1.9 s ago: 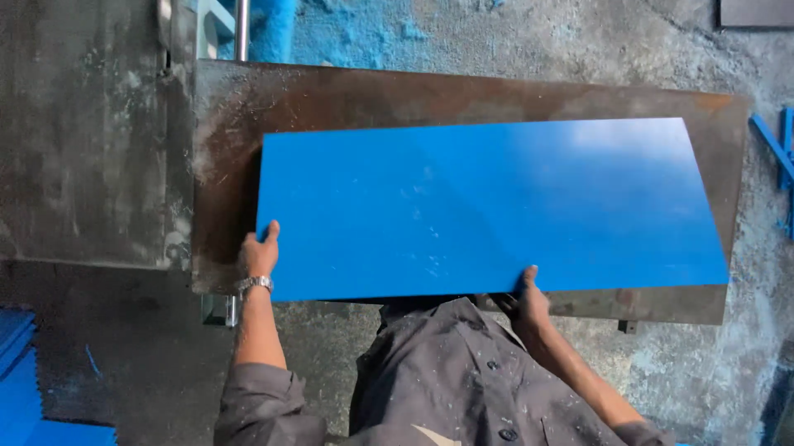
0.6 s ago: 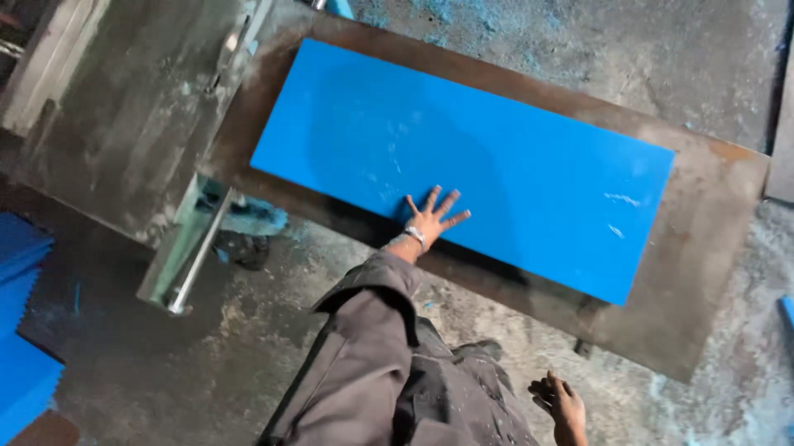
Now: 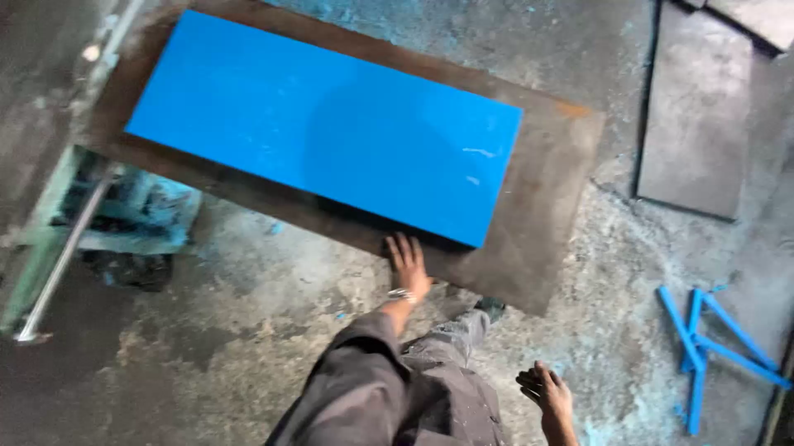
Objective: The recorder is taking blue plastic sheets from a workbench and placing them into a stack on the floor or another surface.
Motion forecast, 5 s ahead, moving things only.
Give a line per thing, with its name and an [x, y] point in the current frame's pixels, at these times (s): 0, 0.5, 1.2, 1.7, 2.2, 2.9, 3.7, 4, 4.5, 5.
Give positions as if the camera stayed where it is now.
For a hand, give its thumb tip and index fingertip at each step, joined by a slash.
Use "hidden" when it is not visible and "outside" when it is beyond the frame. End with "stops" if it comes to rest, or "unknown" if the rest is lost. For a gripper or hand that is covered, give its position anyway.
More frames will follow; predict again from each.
rusty metal sliding table: [347, 149] [347, 149] [347, 149] [347, 149] [347, 149] [347, 149] [347, 149] [347, 149] [348, 102] [357, 107]
left hand: [437, 278]/[414, 237] [478, 230]/[450, 214] [538, 157]/[527, 164] outside outside outside outside outside outside outside
right hand: [540, 365]/[530, 371] [655, 302]/[644, 310] [696, 96]/[692, 110] outside outside outside outside outside [264, 3]/[273, 19] outside/[281, 15]

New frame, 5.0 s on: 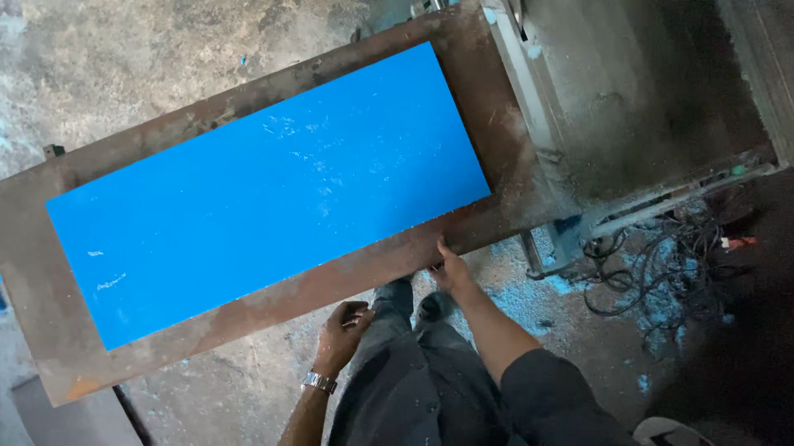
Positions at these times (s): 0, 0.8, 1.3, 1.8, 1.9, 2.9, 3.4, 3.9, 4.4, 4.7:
blue plastic sheet: [273, 198] [273, 198] [259, 255] [258, 213] [280, 190] [357, 107] [371, 88] [371, 88] [367, 85] [360, 93]
rusty metal sliding table: [261, 204] [282, 289] [243, 183] stops
left hand: [370, 315]/[365, 308] [304, 363]/[293, 364] [67, 324]/[15, 337] [114, 262]/[88, 276] [140, 242]/[119, 254] [291, 162]/[248, 153] [378, 148]/[347, 108] stops
right hand: [441, 241]/[440, 239] [438, 334]/[445, 359] [368, 276]/[394, 300] [392, 216]/[409, 243] [401, 179]/[424, 197] [522, 45]/[540, 61] outside/[533, 15] outside [570, 5]/[593, 25] [622, 109]/[645, 108]

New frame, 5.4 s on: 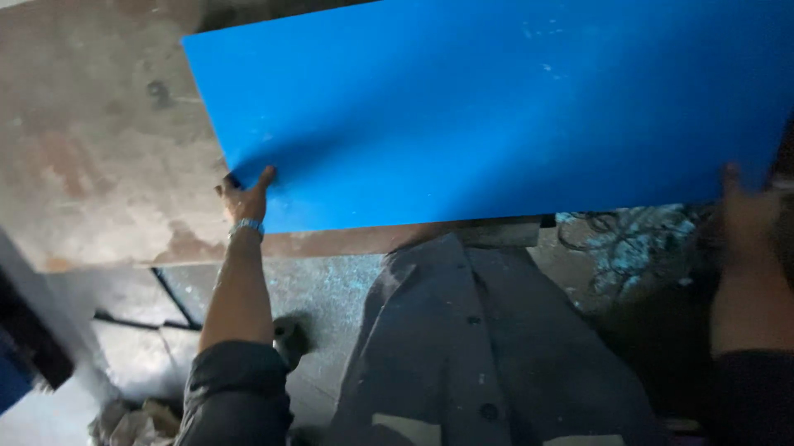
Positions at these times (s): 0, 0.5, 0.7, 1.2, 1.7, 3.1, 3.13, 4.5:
blue plastic sheet: [496, 105] [491, 114] [506, 109] [537, 92] [538, 98] [582, 84] [582, 82] [576, 76]
rusty metal sliding table: [223, 124] [223, 124] [223, 124] [223, 124] [223, 124] [223, 124] [223, 124] [257, 106]
left hand: [273, 171]/[231, 173] [272, 164]/[241, 164] [281, 159]/[249, 164] [306, 149]/[277, 155] [310, 148]/[279, 157] [418, 202]/[403, 147] [418, 203]/[403, 147] [423, 207]/[404, 147]
right hand: [738, 171]/[758, 177] [721, 173]/[771, 186] [744, 166]/[793, 184] [752, 153]/outside [757, 148]/outside [653, 188]/[690, 135] [655, 189]/[693, 134] [669, 185]/[707, 139]

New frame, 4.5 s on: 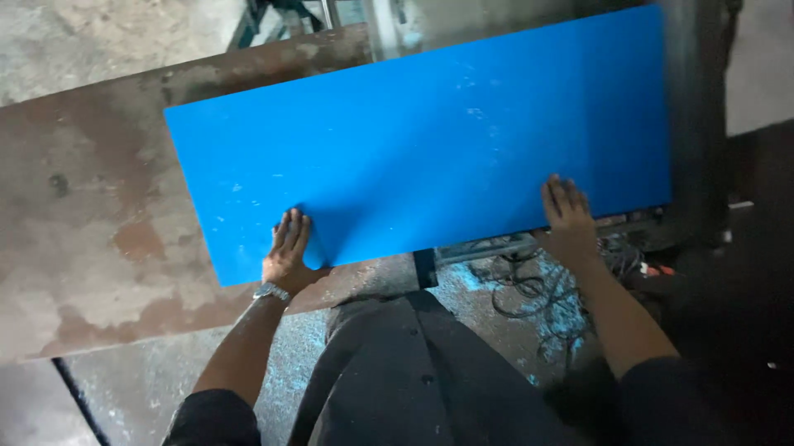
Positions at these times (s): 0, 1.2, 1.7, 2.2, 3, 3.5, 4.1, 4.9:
blue plastic sheet: [432, 149] [416, 155] [444, 146] [444, 146] [436, 146] [419, 143] [420, 140] [433, 132]
rusty metal sliding table: [180, 198] [194, 201] [167, 200] [170, 196] [181, 192] [197, 192] [192, 196] [173, 192]
left hand: [328, 271]/[302, 217] [327, 270]/[302, 217] [330, 272]/[306, 218] [332, 271]/[307, 218] [326, 270]/[302, 215] [324, 265]/[297, 212] [323, 264]/[295, 208] [319, 257]/[297, 201]
right hand: [537, 229]/[545, 186] [532, 228]/[541, 185] [542, 227]/[547, 186] [538, 229]/[547, 186] [533, 227]/[544, 184] [527, 223]/[538, 181] [520, 225]/[537, 182] [521, 220]/[540, 179]

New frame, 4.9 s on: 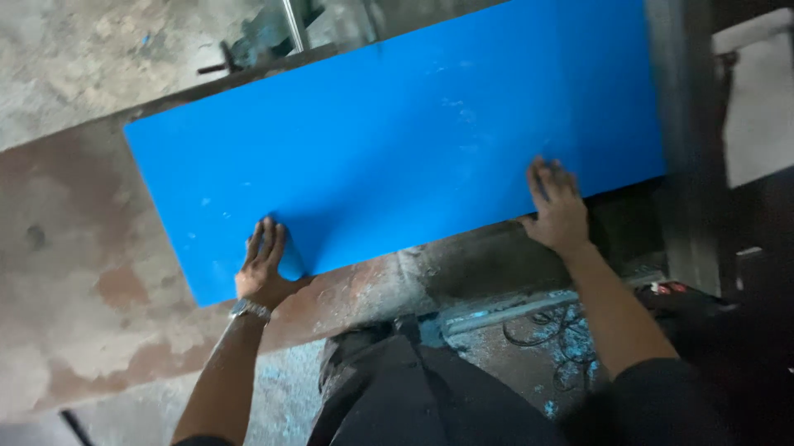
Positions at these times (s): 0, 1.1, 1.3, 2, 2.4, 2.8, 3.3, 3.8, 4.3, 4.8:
blue plastic sheet: [409, 136] [411, 134] [409, 135] [394, 136] [397, 137] [405, 148] [413, 158] [417, 161] [282, 176] [223, 141]
blue plastic sheet: hidden hidden hidden hidden hidden hidden hidden hidden [537, 155] [504, 26]
rusty metal sliding table: [167, 235] [159, 232] [162, 234] [204, 226] [196, 224] [185, 228] [190, 236] [196, 242] [197, 240] [197, 233]
left hand: [310, 282]/[279, 226] [310, 277]/[277, 224] [311, 275]/[277, 222] [305, 270]/[270, 217] [305, 273]/[270, 216] [310, 266]/[272, 211] [309, 265]/[271, 208] [306, 264]/[269, 204] [301, 247]/[260, 188] [260, 240]/[213, 194]
right hand: [518, 215]/[530, 169] [520, 212]/[529, 165] [517, 209]/[531, 162] [508, 210]/[527, 156] [511, 209]/[530, 153] [514, 202]/[534, 150] [516, 200]/[536, 146] [517, 194]/[539, 142] [512, 171]/[533, 120] [528, 50]/[544, 13]

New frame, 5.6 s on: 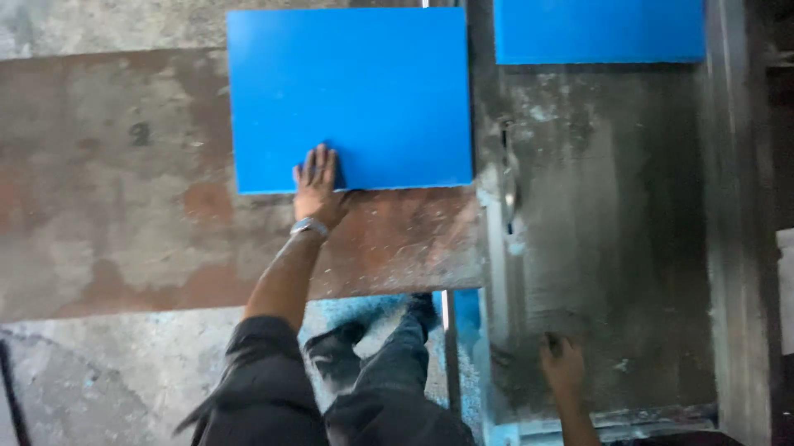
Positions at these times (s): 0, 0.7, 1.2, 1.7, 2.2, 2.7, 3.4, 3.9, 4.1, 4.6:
blue plastic sheet: [351, 99] [379, 101] [395, 136] [311, 179] [327, 258] [366, 300] [401, 378] [386, 404] [367, 388] [370, 360]
rusty metal sliding table: [217, 176] [180, 158] stops
left hand: [358, 195]/[333, 150] [341, 149]/[339, 137] [297, 58]/[294, 53] [162, 164]/[169, 167] [178, 361]/[207, 344] [260, 158]/[256, 171] [284, 256]/[288, 252] [272, 271]/[277, 271] [254, 236]/[265, 233] [363, 189]/[370, 196]
right hand: [543, 341]/[554, 339] [366, 329]/[367, 329] [327, 290]/[349, 299] [297, 315]/[306, 309] [293, 365]/[295, 353] [317, 416]/[316, 407] outside outside outside outside

